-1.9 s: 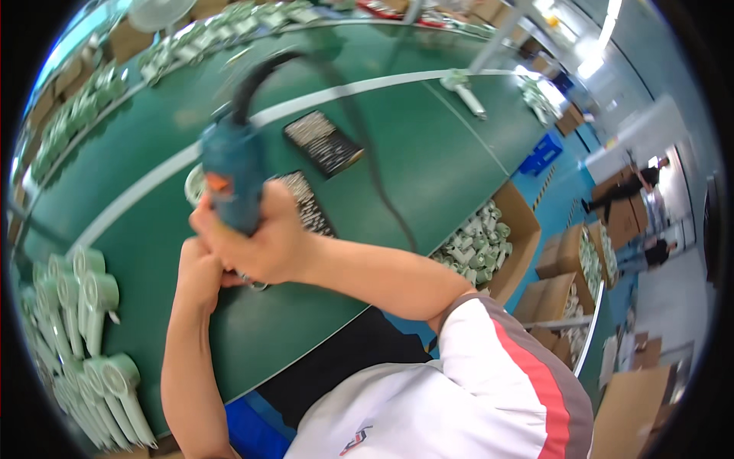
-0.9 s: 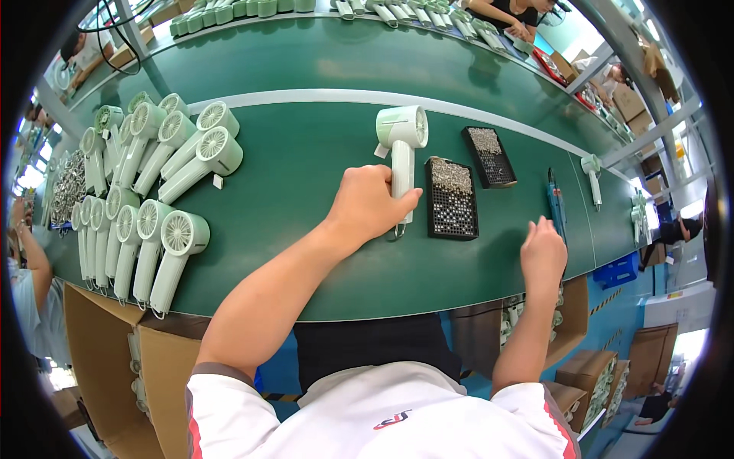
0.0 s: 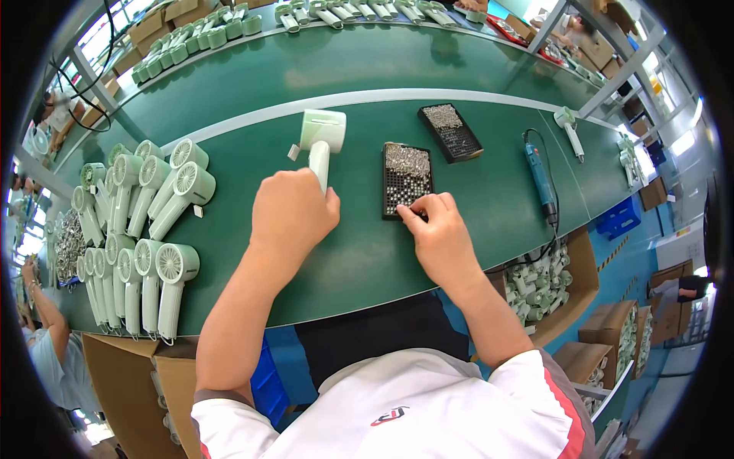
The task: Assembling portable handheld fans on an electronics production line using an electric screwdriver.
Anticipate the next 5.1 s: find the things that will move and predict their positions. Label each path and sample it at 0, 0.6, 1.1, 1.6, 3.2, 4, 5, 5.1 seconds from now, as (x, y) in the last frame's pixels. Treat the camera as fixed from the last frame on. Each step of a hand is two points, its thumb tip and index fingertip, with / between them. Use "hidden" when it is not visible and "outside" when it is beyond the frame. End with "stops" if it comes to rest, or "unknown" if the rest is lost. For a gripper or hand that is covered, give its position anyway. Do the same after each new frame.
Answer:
mint green handheld fan: (320, 158) (349, 185) (344, 198) (372, 208) (393, 232) (368, 251) (341, 261) (345, 262)
left hand: (328, 190)/(308, 198) (337, 220)/(326, 215) (331, 239)/(315, 208) (392, 280)/(385, 249) (345, 227)/(371, 184) (335, 225)/(349, 195) (295, 251)/(301, 213) (295, 254)/(306, 217)
right hand: (415, 223)/(404, 206) (350, 265)/(354, 226) (346, 226)/(339, 242) (365, 226)/(389, 216) (392, 197)/(394, 170) (374, 203)/(403, 192) (404, 242)/(403, 237) (398, 233)/(397, 228)

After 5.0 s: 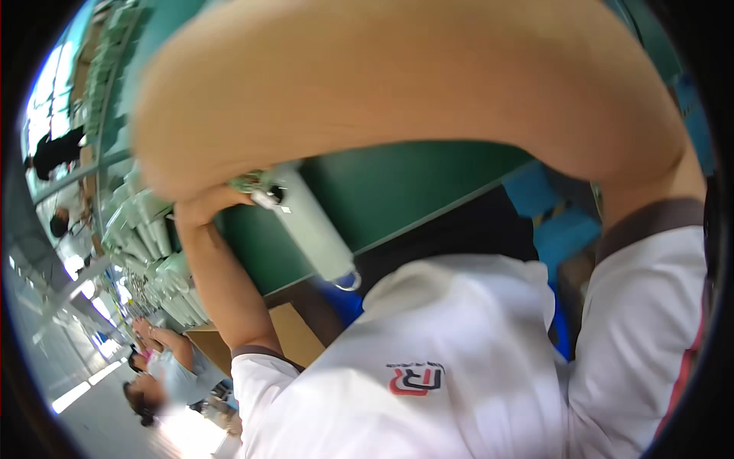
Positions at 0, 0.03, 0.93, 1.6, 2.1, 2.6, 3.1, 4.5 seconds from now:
mint green handheld fan: (296, 212) (301, 212) (319, 187) (325, 176) (320, 173) stops
left hand: (254, 212)/(251, 157) (258, 214)/(257, 159) (304, 187)/(278, 85) (303, 182)/(289, 102) (302, 174)/(282, 89) (308, 174)/(284, 100) (306, 175)/(285, 101) (306, 173)/(282, 89)
right hand: (362, 162)/(364, 151) (344, 155)/(344, 145) outside outside unknown

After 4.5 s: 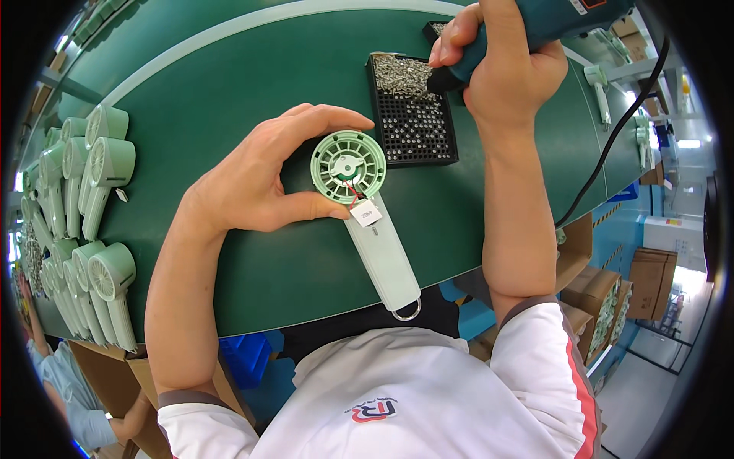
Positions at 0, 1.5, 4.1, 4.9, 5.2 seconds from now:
teal electric screwdriver: (522, 29) (479, 31) (521, 37) (514, 31) (539, 29)
right hand: outside (418, 29)/(364, 43) outside/(457, 5) outside/(441, 5) outside

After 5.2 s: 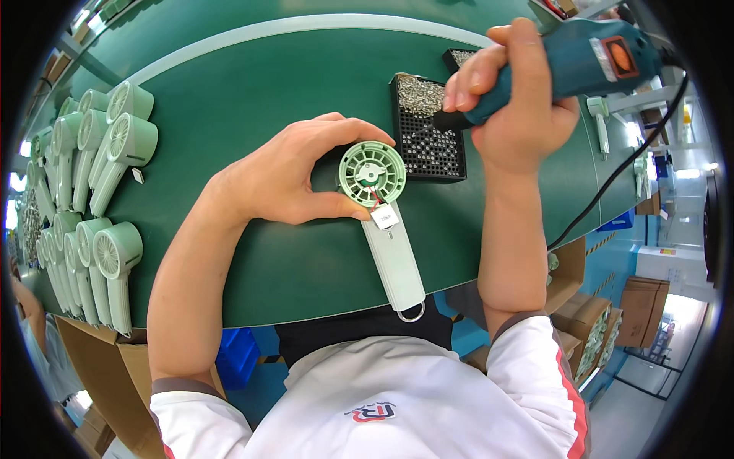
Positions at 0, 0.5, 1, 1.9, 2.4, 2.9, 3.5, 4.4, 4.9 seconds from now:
mint green handheld fan: (384, 221) (387, 222) (384, 218) (379, 218) (373, 222) (370, 222) (368, 221) (362, 218) (368, 221)
teal electric screwdriver: (550, 69) (550, 84) (509, 44) (531, 35) (540, 92) (497, 115) (494, 111) (501, 107) (506, 104)
left hand: (366, 215)/(388, 148) (367, 214)/(381, 146) (368, 214)/(377, 142) (357, 211)/(371, 144) (354, 218)/(374, 146) (352, 219)/(369, 144) (348, 224)/(366, 143) (358, 215)/(363, 132) (355, 207)/(375, 134)
right hand: (525, 33)/(492, 32) outside (424, 8)/(398, 13) outside/(406, 1) (517, 34)/(496, 50) (514, 33)/(493, 74) (518, 26)/(496, 70) (492, 31)/(479, 39) (494, 22)/(475, 53)

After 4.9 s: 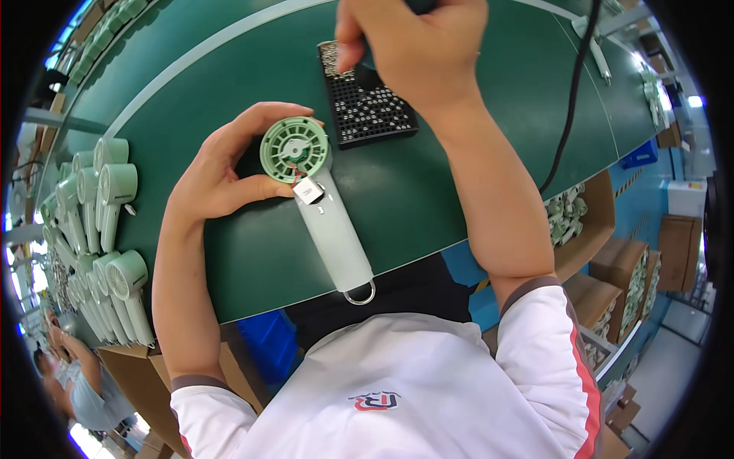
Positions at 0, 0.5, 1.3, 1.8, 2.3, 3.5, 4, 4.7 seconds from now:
mint green handheld fan: (315, 201) (270, 215) (265, 221) (295, 212) (320, 202) (176, 227) (247, 230) (254, 201)
teal electric screwdriver: (396, 29) outside (329, 6) (270, 63) (536, 69) (530, 70) (545, 94) (545, 94)
left hand: (296, 191)/(304, 113) (303, 193)/(312, 116) (304, 188)/(311, 116) (293, 193)/(298, 118) (290, 192)/(300, 105) (146, 208)/(230, 88) (270, 159)/(286, 96) (289, 197)/(256, 81)
right hand: outside outside (218, 60)/(250, 80) (158, 77)/(217, 99) outside (526, 110)/(522, 92) (326, 281)/(321, 201) (474, 192)/(456, 136)

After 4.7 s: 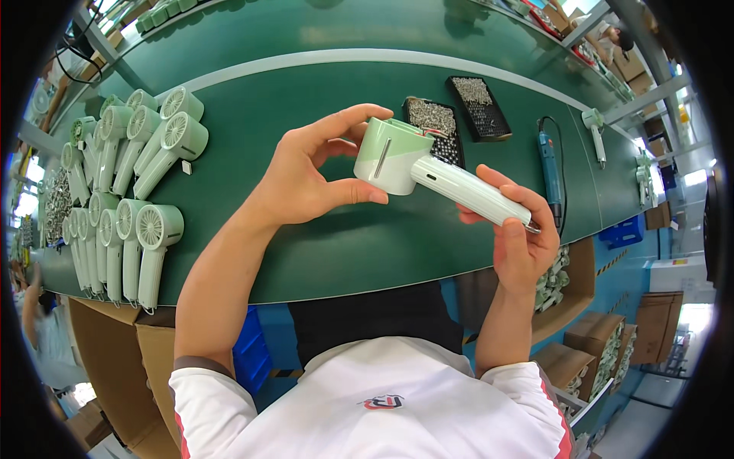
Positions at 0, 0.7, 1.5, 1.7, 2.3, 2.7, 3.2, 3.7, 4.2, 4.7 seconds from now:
mint green handheld fan: (434, 174) (450, 210) (450, 178) (535, 148) (586, 130) (587, 129) (590, 137) stops
mint green handheld fan: (154, 249) (154, 249) (154, 249) (154, 249) (154, 249) (154, 249) (158, 243) (249, 184) (341, 155) (358, 122)
left hand: (381, 199)/(389, 108) (418, 246)/(424, 170) (397, 223)/(392, 144) (392, 217)/(392, 144) (397, 207)/(401, 178) (364, 216)/(354, 205) (167, 267)/(146, 248) (271, 209)/(238, 196) (366, 178)/(338, 178) (380, 139)/(372, 152)
right hand: (510, 218)/(503, 184) (458, 238)/(464, 194) (478, 219)/(484, 178) (548, 189)/(557, 161) (581, 137)/(587, 130) (592, 143)/(598, 139) (519, 210)/(516, 194) (308, 267)/(295, 229) (355, 226)/(348, 193) (515, 153)/(523, 146)

